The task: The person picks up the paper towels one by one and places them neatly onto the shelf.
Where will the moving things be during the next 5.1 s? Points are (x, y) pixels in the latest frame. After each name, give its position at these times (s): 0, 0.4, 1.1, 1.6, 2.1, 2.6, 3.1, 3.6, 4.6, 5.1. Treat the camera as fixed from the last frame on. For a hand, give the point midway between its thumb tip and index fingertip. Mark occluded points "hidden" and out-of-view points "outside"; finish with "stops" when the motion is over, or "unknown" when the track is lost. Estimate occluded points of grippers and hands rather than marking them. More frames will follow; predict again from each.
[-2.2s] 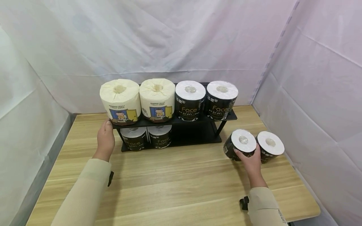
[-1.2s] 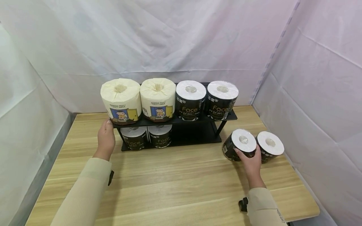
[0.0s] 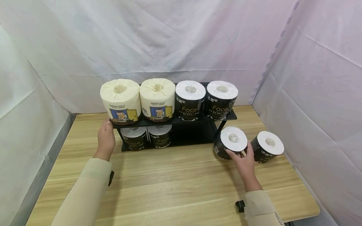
black-wrapped paper roll: (230, 143) (223, 141) (209, 138) (202, 136) (197, 136) (191, 135) (188, 135) (186, 135) stops
right hand: (237, 144) (230, 142) (214, 137) (208, 135) (201, 132) (196, 130) (193, 128) (190, 127) stops

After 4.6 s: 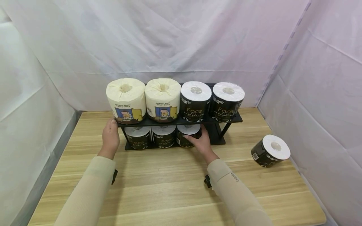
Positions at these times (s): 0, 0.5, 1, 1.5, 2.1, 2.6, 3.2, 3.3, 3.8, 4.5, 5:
right hand: (192, 128) (193, 128) (192, 128) (192, 128) (193, 128) (201, 130) (209, 137) (210, 138) (222, 140) (244, 142) (262, 145)

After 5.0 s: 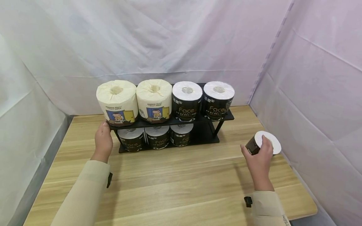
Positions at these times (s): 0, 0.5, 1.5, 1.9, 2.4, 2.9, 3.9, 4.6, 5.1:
black-wrapped paper roll: (263, 147) (262, 146) (263, 147) (263, 147) (263, 146) (263, 147) (261, 147) (251, 142) (241, 140)
right hand: (254, 141) (267, 144) (275, 148) (276, 149) (276, 148) (271, 147) (268, 146) (258, 143) (247, 141)

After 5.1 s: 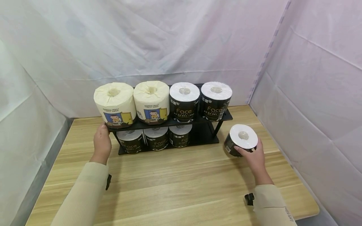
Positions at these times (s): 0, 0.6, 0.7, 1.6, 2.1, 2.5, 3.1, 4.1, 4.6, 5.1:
black-wrapped paper roll: (240, 140) (227, 137) (227, 137) (218, 137) (213, 136) (210, 135) (207, 134) stops
right hand: (246, 141) (231, 136) (231, 136) (222, 136) (216, 134) (213, 132) (209, 129) (205, 127) stops

